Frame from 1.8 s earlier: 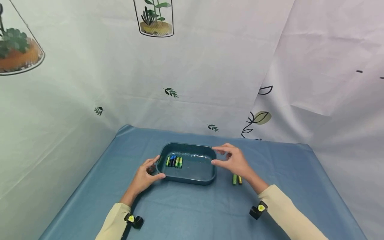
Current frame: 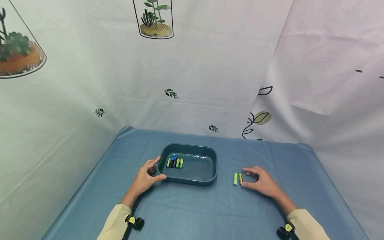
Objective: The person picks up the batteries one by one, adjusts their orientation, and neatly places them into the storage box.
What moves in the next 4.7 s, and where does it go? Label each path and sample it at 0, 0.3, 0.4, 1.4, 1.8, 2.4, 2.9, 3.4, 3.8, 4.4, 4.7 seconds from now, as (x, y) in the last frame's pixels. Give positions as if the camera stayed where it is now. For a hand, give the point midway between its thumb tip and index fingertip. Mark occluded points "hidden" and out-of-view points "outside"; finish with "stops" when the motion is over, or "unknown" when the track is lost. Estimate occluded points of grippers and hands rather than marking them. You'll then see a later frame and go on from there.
yellow battery with green tip: (241, 179) (241, 179) (241, 179) (241, 179) (243, 176) (246, 172) (242, 164) (231, 158) (223, 154) (214, 153) (209, 152)
right hand: (240, 179) (240, 178) (240, 179) (239, 181) (242, 179) (243, 174) (240, 166) (228, 161) (220, 158) (210, 155) (205, 155)

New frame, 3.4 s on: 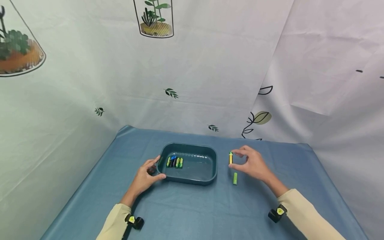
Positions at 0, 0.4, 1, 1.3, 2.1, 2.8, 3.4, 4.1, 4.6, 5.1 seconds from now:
yellow battery with green tip: (231, 158) (223, 154) (214, 152) (209, 152) (197, 152) (191, 153) (189, 155) (186, 157) (185, 158) (184, 160)
right hand: (228, 161) (220, 157) (210, 155) (205, 154) (194, 154) (188, 155) (184, 157) (181, 158) (181, 160) (180, 161)

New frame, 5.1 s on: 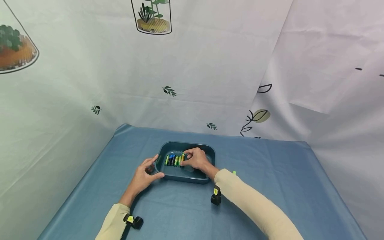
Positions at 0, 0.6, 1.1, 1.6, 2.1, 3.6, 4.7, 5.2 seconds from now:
right hand: (178, 160) (178, 163) (178, 163) (177, 163) (177, 160) (233, 167) (232, 175) (232, 177)

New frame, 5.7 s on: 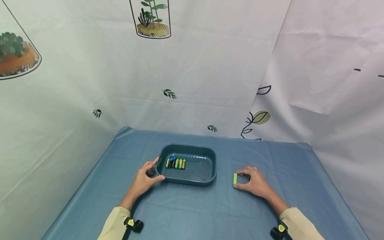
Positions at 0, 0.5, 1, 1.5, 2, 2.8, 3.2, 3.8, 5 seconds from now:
light green battery: (235, 178) (236, 178) (237, 174) (238, 166) (234, 160) (223, 154) (216, 154) (209, 154) (196, 152)
right hand: (233, 181) (233, 181) (235, 177) (236, 169) (232, 162) (220, 157) (213, 156) (205, 156) (193, 155)

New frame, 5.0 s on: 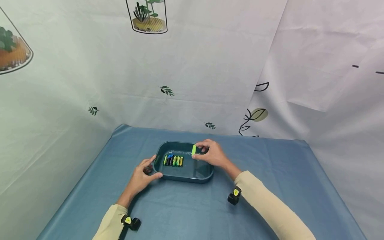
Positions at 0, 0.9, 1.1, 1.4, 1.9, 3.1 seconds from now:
light green battery: (194, 150) (184, 155) (184, 155) (184, 155) (183, 156) (184, 161)
right hand: (191, 153) (181, 158) (181, 159) (180, 158) (179, 159) (179, 163)

